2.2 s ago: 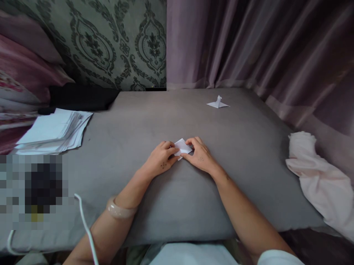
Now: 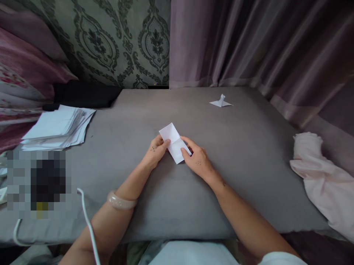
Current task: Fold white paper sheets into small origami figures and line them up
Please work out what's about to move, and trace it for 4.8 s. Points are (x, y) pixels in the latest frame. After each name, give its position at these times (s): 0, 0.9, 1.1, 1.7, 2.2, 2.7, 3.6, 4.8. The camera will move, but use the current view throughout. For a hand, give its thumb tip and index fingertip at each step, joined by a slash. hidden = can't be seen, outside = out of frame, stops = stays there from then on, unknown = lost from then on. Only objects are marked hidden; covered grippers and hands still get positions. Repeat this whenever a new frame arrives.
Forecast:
white origami paper sheet: (175, 143) (182, 133) (175, 137) (175, 142) (176, 141) (173, 141) (172, 138) (167, 143)
left hand: (173, 140)/(173, 136) (181, 140)/(177, 136) (178, 137)/(177, 135) (166, 141)/(163, 132) (176, 145)/(174, 135) (169, 142)/(162, 133) (179, 150)/(178, 151) (173, 157)/(174, 161)
right hand: (183, 149)/(180, 138) (178, 151)/(180, 138) (172, 158)/(172, 140) (188, 145)/(185, 144) (183, 148)/(175, 139) (190, 149)/(184, 134) (193, 152)/(188, 143) (189, 155)/(184, 149)

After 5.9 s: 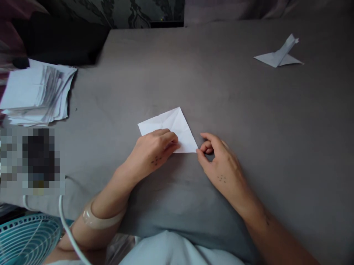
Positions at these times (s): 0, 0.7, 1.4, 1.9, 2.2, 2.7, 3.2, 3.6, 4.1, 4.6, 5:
white origami paper sheet: (168, 132) (167, 133) (166, 134) (171, 134) (174, 134) (176, 132) stops
left hand: (177, 145)/(175, 148) (176, 147)/(177, 140) (165, 153)/(164, 153) (164, 146)/(170, 140) (165, 141)/(169, 127) (173, 149)/(176, 152) (178, 154)/(180, 156) (179, 155)/(186, 157) (174, 155)/(192, 154) (173, 156)/(197, 155) (175, 157)/(200, 155)
right hand: (200, 151)/(200, 136) (196, 156)/(186, 148) (184, 163)/(181, 150) (182, 164)/(179, 149) (182, 166)/(179, 151) (184, 167)/(180, 154) (202, 157)/(194, 156) (199, 152)/(200, 156) (200, 151)/(202, 157) (209, 148)/(209, 144) (207, 146)/(205, 141)

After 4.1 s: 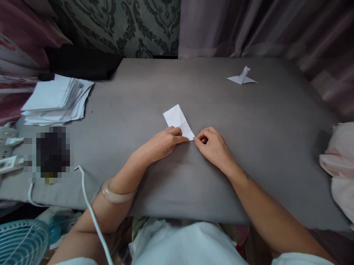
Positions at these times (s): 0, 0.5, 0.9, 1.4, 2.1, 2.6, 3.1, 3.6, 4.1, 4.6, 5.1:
white origami paper sheet: (178, 124) (179, 123) (179, 123) (176, 124) (184, 123) (186, 122) (184, 117) (178, 124) (179, 122) stops
left hand: (177, 141)/(190, 141) (175, 142)/(194, 141) (177, 143)/(196, 141) (168, 144)/(176, 149) (170, 144)/(174, 148) (179, 140)/(179, 143) (174, 131)/(182, 130) (179, 141)/(180, 142) (183, 137)/(180, 138) (183, 130)/(181, 132) (186, 131)/(181, 134)
right hand: (196, 138)/(198, 143) (202, 136)/(202, 134) (201, 132)/(199, 129) (184, 138)/(187, 135) (194, 140)/(193, 134) (193, 132)/(196, 127) (198, 131)/(188, 132) (200, 137)/(192, 135) (200, 137)/(199, 138) (203, 136)/(201, 137) (205, 135)/(205, 136)

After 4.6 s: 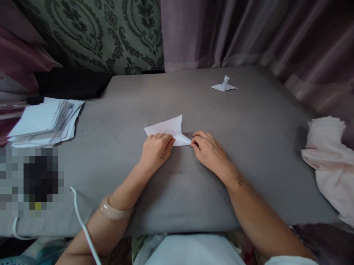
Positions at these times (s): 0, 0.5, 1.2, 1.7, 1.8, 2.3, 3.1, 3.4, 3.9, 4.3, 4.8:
left hand: (173, 140)/(172, 142) (176, 141)/(172, 143) (175, 141)/(172, 143) (172, 145)/(170, 143) (166, 145)/(168, 144) (160, 144)/(162, 145) (160, 136)/(159, 126) (165, 142)/(168, 142) (170, 144)/(174, 144) (158, 143)/(154, 140) (161, 136)/(167, 136)
right hand: (193, 143)/(191, 145) (195, 143)/(195, 143) (191, 142)/(187, 140) (188, 146)/(182, 146) (188, 146)/(181, 146) (188, 147)/(181, 146) (187, 147)/(177, 145) (187, 148)/(176, 145) (182, 148)/(176, 144) stops

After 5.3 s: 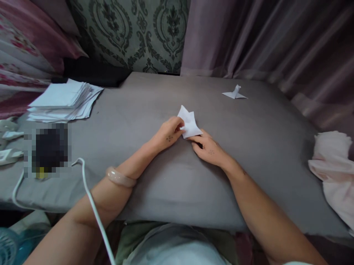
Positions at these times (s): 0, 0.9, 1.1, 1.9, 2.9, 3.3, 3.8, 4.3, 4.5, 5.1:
left hand: (183, 131)/(185, 127) (177, 139)/(187, 141) (177, 140)/(186, 142) (176, 142)/(189, 140) (177, 141)/(189, 137) (177, 136)/(188, 132) (179, 136)/(186, 137) (174, 134)/(186, 128) (174, 135)/(186, 129) (174, 137)/(186, 137)
right hand: (194, 143)/(183, 138) (198, 142)/(190, 140) (197, 136)/(194, 141) (203, 137)/(204, 143) (210, 137)/(206, 135) (195, 141)/(193, 140) (194, 138)/(192, 140) (189, 138)/(189, 140) (188, 139)/(189, 140) (192, 140)/(188, 140)

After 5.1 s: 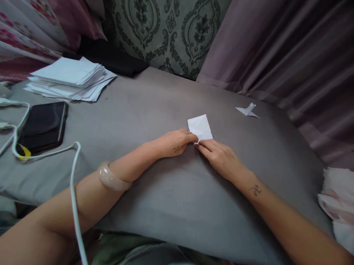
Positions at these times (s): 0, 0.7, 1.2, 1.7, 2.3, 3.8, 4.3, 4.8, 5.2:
white origami paper sheet: (200, 129) (201, 132) (204, 131) (204, 132) (203, 131) (194, 133) stops
left hand: (185, 142)/(197, 144) (185, 146)/(201, 149) (188, 146)/(203, 148) (191, 147)/(204, 149) (188, 150)/(204, 150) (193, 148)/(194, 150) (200, 148)/(196, 146) (199, 146)/(190, 150) (197, 143)/(189, 147)
right hand: (204, 150)/(198, 149) (215, 153)/(204, 150) (231, 147)/(227, 141) (224, 150)/(216, 145) (223, 146)/(218, 139) (214, 153)/(208, 153) (212, 152)/(210, 153) (213, 151)/(210, 153) (214, 150)/(213, 153)

